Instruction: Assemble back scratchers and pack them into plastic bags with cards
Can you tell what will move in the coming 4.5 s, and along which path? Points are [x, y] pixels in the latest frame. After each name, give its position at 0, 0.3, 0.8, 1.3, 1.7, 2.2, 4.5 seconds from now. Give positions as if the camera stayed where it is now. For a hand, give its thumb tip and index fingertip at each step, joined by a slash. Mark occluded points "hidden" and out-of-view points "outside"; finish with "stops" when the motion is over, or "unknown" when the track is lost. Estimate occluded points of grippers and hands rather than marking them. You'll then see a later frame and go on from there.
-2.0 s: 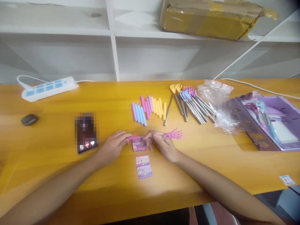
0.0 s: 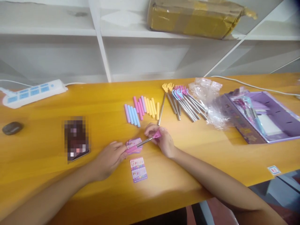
pink telescopic back scratcher: [140, 144] [140, 147] [138, 150] [137, 152] [139, 153] [139, 149] [174, 133]
left hand: [127, 153]/[125, 158] [129, 155]/[125, 161] [129, 157]/[123, 164] [130, 156]/[123, 164] [132, 159]/[126, 164] [129, 157]/[140, 148] [130, 156]/[131, 162]
right hand: [160, 126]/[146, 135] [159, 129]/[144, 139] [159, 134]/[144, 144] [155, 136]/[142, 145] [157, 137]/[143, 142] [170, 124]/[156, 132] [246, 82]/[225, 101]

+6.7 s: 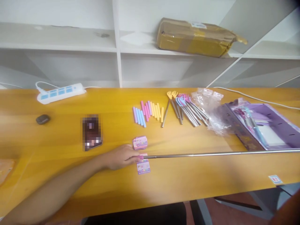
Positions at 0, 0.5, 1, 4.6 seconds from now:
pink telescopic back scratcher: [220, 153] [216, 153] [168, 134] [145, 143]
left hand: [142, 159]/[134, 164] [141, 161]/[132, 165] [139, 153]/[139, 160] [134, 149]/[125, 159]

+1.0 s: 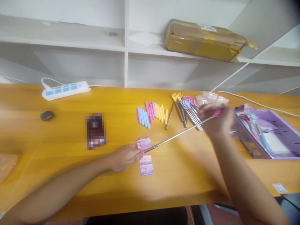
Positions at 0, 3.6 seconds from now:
pink telescopic back scratcher: [174, 136] [152, 145]
left hand: [144, 155]/[143, 161] [139, 150]/[130, 160]

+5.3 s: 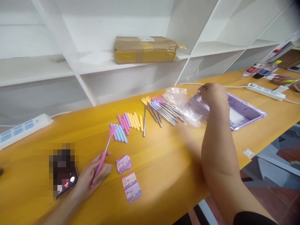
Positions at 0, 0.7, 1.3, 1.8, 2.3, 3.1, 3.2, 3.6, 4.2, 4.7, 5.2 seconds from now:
pink telescopic back scratcher: [104, 156] [110, 163] [116, 138] [132, 163] [135, 163] [136, 160] [136, 161] [132, 165] [128, 169] [117, 172] [116, 169]
long clear plastic bag: hidden [102, 149] [104, 143] [90, 147] [94, 149] [92, 150] [92, 149] [93, 147] [102, 156] [94, 153] [104, 156]
left hand: [102, 157]/[111, 157] [105, 172]/[117, 172] [107, 167]/[114, 175] [107, 163]/[110, 159] [103, 159]/[107, 158] [104, 159]/[110, 160] [106, 161]/[113, 161] [111, 164]/[116, 162] [111, 165]/[114, 164] [99, 158]/[103, 158] [118, 176]/[123, 174]
right hand: [200, 90]/[199, 91] [106, 143]/[112, 142] [114, 133]/[118, 138] [133, 164]/[130, 164] [136, 166]/[133, 166] [138, 163]/[134, 161] [138, 164]/[133, 162] [134, 169]/[130, 166] [133, 175]/[133, 174] [142, 203]/[140, 192] [133, 209]/[141, 189]

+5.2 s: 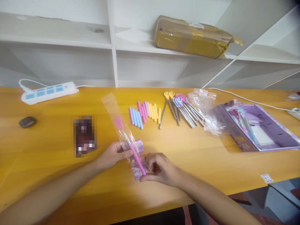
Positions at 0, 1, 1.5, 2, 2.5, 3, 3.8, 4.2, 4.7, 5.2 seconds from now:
pink telescopic back scratcher: [131, 146] [124, 134] [127, 136] [128, 138] [126, 137] [128, 140] [143, 158] [138, 184] [135, 193] [136, 192]
long clear plastic bag: [123, 133] [123, 133] [125, 131] [124, 131] [121, 131] [123, 132] [145, 149] [138, 174] [134, 183] [136, 183]
left hand: [134, 152]/[136, 152] [134, 151]/[136, 151] [137, 160]/[140, 158] [139, 166]/[139, 162] [136, 160]/[141, 146] [139, 165]/[141, 160] [136, 181]/[143, 180] [125, 148]/[129, 145] [130, 149]/[130, 143] [128, 146]/[131, 141]
right hand: [142, 183]/[153, 169] [141, 187]/[141, 162] [141, 168]/[139, 166] [140, 164]/[142, 161] [145, 158]/[145, 158] [141, 161]/[141, 157] [143, 168]/[142, 163] [142, 193]/[145, 189] [145, 172]/[147, 169] [144, 176]/[145, 165]

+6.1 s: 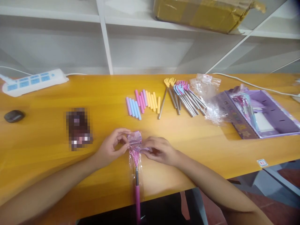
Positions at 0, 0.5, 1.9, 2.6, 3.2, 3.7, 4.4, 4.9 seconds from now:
pink and purple printed card: [143, 149] [140, 152] [146, 137] [150, 134] [145, 132] [142, 136] [142, 133] [137, 144]
left hand: [128, 145]/[130, 133] [130, 145]/[131, 133] [127, 144]/[134, 138] [128, 151]/[137, 137] [125, 150]/[137, 132] [126, 150]/[139, 132] [125, 148]/[138, 130] [133, 148]/[135, 145]
right hand: [144, 153]/[142, 149] [145, 154]/[145, 154] [146, 138]/[146, 137] [148, 137]/[147, 135] [149, 135]/[146, 128] [147, 138]/[140, 133] [146, 140]/[144, 128] [140, 147]/[140, 143]

